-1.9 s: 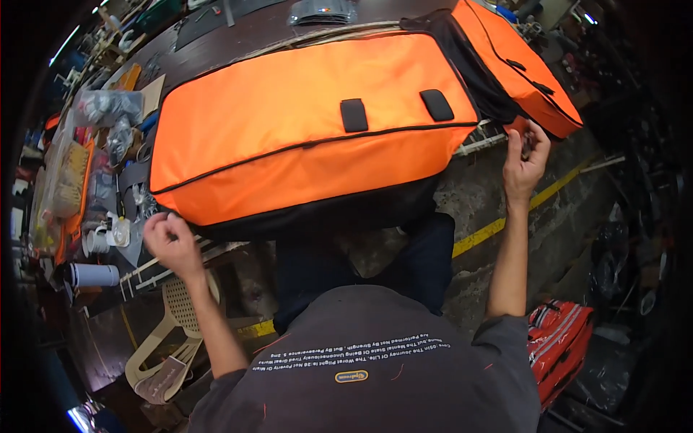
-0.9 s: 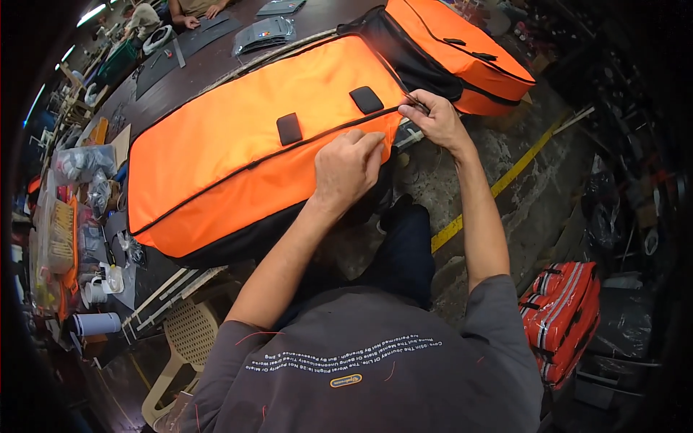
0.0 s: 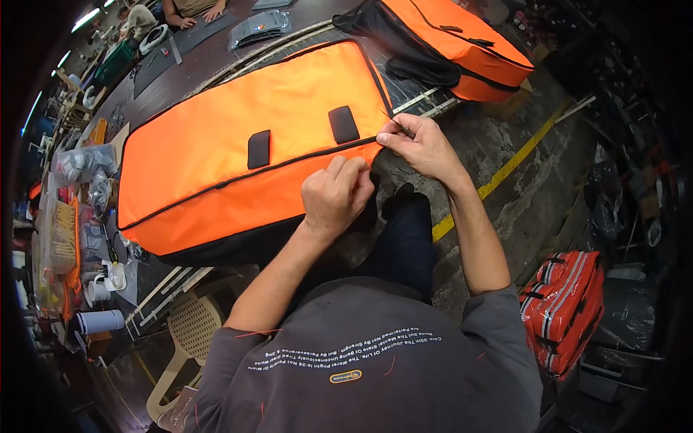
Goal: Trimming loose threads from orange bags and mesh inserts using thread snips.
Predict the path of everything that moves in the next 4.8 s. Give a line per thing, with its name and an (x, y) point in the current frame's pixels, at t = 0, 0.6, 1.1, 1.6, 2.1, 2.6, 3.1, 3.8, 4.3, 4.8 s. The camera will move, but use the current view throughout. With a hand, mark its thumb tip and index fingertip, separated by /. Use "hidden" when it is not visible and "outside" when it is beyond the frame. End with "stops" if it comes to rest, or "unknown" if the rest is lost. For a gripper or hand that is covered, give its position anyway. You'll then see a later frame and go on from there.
large orange bag with black mesh: (254, 157) (254, 157) (254, 157) (255, 155) (255, 155) (255, 155) (255, 155) (242, 160) (242, 143) (232, 143)
black thread snips: (403, 128) (393, 140) (417, 135) (439, 131) (407, 175) (400, 181) (414, 164) (436, 139) (392, 144) (328, 155)
left hand: (359, 168)/(359, 166) (365, 169)/(365, 166) (366, 168)/(366, 165) (389, 223)/(377, 225) (375, 246)/(377, 239) (370, 247)/(365, 241) (319, 248)/(315, 247) (123, 203)/(127, 202) (152, 270)/(157, 259) (146, 191)/(159, 216)
right hand: (380, 137)/(386, 140) (395, 148)/(392, 138) (391, 148)/(384, 140) (406, 136)/(411, 124) (388, 168)/(387, 166) (376, 184)/(382, 174) (438, 165)/(434, 175) (418, 131)/(423, 145) (388, 13)/(399, 16) (290, 175)/(329, 167)

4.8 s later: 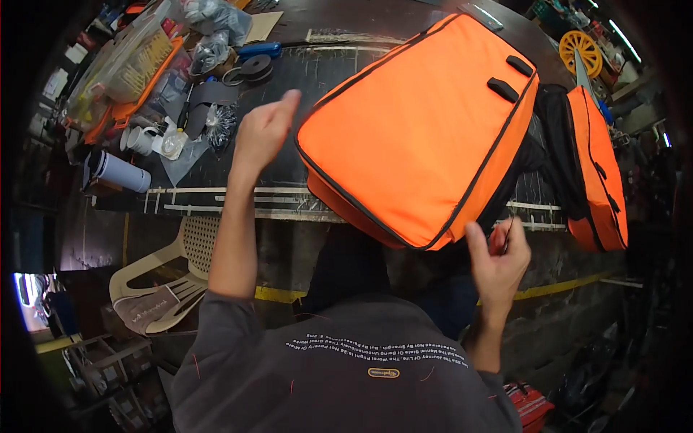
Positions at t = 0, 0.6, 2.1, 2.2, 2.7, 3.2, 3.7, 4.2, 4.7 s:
large orange bag with black mesh: (417, 135) (499, 162) (506, 166) stops
black thread snips: (506, 236) hidden (475, 249) (475, 248) (477, 258) (496, 267) (492, 267) (476, 255) (487, 261)
left hand: (296, 99)/(284, 131) (453, 191)/(434, 197) (453, 230)/(456, 231) (453, 232)/(458, 232) (464, 235)/(471, 232) (459, 238)/(467, 232) (448, 242)/(462, 240) (460, 238)/(468, 235) (469, 240)/(476, 235)
right hand: (465, 221)/(497, 243) (556, 235)/(556, 254) (473, 244)/(480, 229) (469, 244)/(475, 230) (473, 249)/(481, 244) (483, 262)/(502, 252) (480, 258)/(493, 251) (477, 250)/(484, 240) (480, 262)/(496, 256)

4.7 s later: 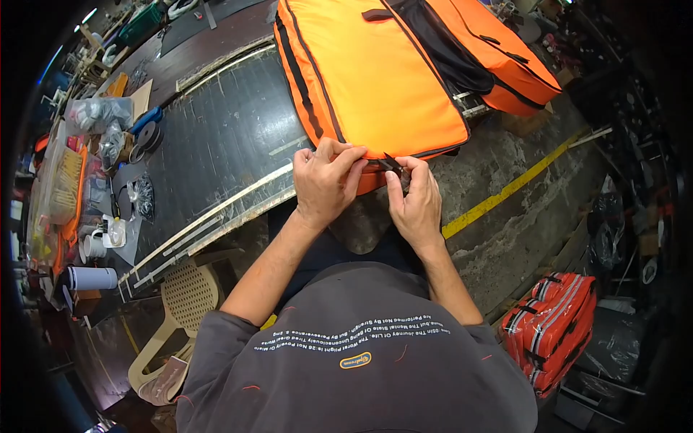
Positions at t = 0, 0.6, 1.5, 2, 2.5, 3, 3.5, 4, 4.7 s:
black thread snips: (395, 169) (400, 178) (396, 180) (391, 178) (387, 178) (378, 172) (377, 170) (448, 174) hidden
left hand: (362, 160)/(362, 151) (362, 160)/(370, 150) (360, 159)/(367, 150) (349, 153)/(352, 138) (352, 151)/(353, 148) (352, 152)/(351, 151) (350, 153)/(348, 151) (326, 153)/(325, 150) (284, 169)/(285, 166)
right hand: (389, 174)/(401, 159) (391, 177)/(402, 171) (385, 176)/(396, 173) (380, 175)/(390, 170) (377, 177)/(388, 173) (370, 171)/(380, 169) (368, 168)/(380, 163) (434, 165)/(443, 163) (482, 149)/(484, 173)

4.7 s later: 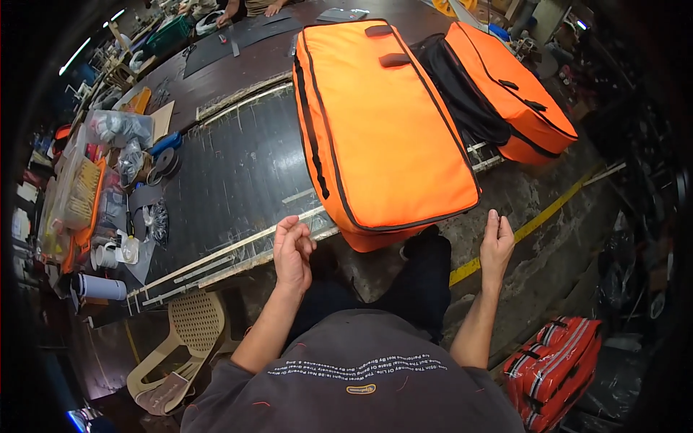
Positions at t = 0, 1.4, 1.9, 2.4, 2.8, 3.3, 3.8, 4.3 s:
large orange bag with black mesh: (381, 135) (387, 147) (365, 158) (368, 161) (366, 161) (370, 161) (374, 142) (295, 153)
black thread snips: hidden hidden hidden hidden hidden hidden (513, 198) (447, 172)
left hand: (295, 222)/(296, 218) (358, 276)/(369, 264) (268, 136)/(272, 124) (286, 137)/(285, 131) (323, 172)/(318, 170) (367, 251)/(347, 207) (311, 214)/(298, 185) (297, 255)/(274, 192)
right hand: (492, 210)/(492, 233) (506, 204)/(487, 201) (499, 201)/(479, 196) (496, 196)/(476, 192) (493, 192)/(474, 188) (491, 201)/(471, 196) (512, 181)/(490, 173) (435, 149)/(432, 166)

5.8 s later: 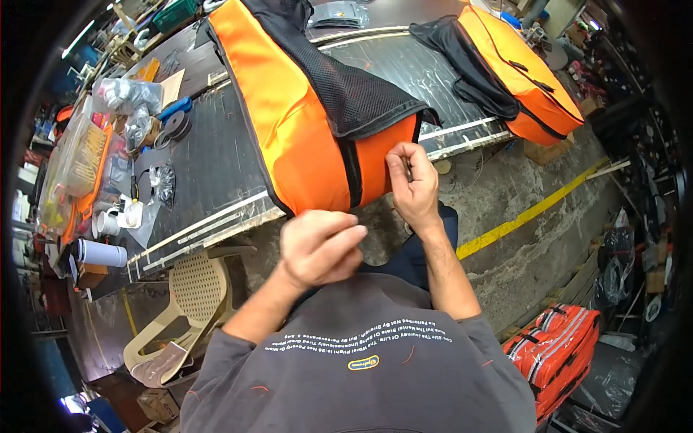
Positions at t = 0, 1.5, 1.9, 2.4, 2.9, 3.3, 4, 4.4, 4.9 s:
large orange bag with black mesh: (319, 108) (240, 112) (234, 114) (234, 117) stops
black thread snips: (408, 169) (325, 165) (324, 171) (263, 180) (259, 182) (276, 188) (257, 184) (257, 183) (272, 184)
left hand: (346, 224)/(355, 212) (254, 181)/(250, 175) (244, 183)/(245, 182) (253, 186)/(252, 187) (255, 187)/(254, 189) (252, 186)/(252, 188) (251, 186)/(251, 187) (253, 187)/(253, 189) (248, 186)/(239, 186)
right hand: (387, 157)/(395, 153) (302, 164)/(316, 165) (301, 180)/(316, 156) (276, 185)/(271, 177) (270, 188)/(265, 180) (271, 191)/(272, 179) (263, 188)/(265, 181) (272, 189)/(263, 180) (270, 190)/(268, 173)

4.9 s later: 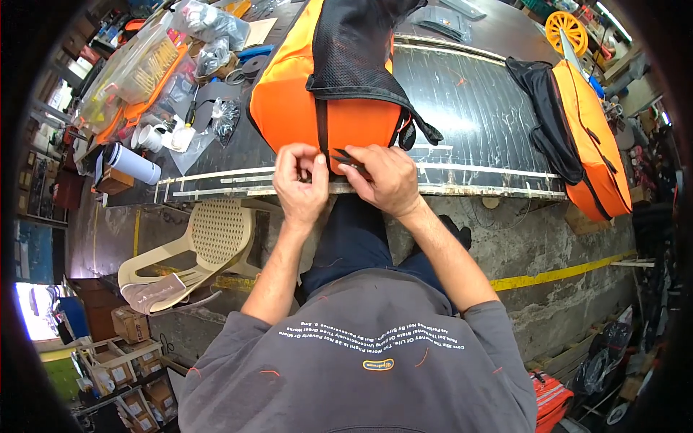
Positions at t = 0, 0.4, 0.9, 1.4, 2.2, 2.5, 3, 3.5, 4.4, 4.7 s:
large orange bag with black mesh: (332, 82) (331, 79) (334, 78) (333, 59) (382, 119) (380, 112) (374, 100) (376, 113) (354, 115) (353, 122)
black thread snips: (350, 161) (376, 155) (380, 154) hidden hidden (354, 74) (482, 118) (479, 134) outside (470, 41)
left hand: (321, 154)/(313, 151) (313, 140)/(311, 132) (317, 140)/(317, 135) (366, 104)/(370, 73) (355, 296)/(362, 256) (355, 254)/(359, 235) (356, 273)/(349, 252) (364, 244)/(336, 232) (195, 197)/(199, 191) (269, 235)/(213, 196)
right hand: (345, 166)/(351, 149) (357, 154)/(375, 142) (361, 153)/(379, 146) (464, 130)/(472, 152) outside (338, 71)/(355, 91) (472, 103)/(465, 121) (452, 124)/(459, 137) outside/(467, 3) (447, 24)/(451, 47)

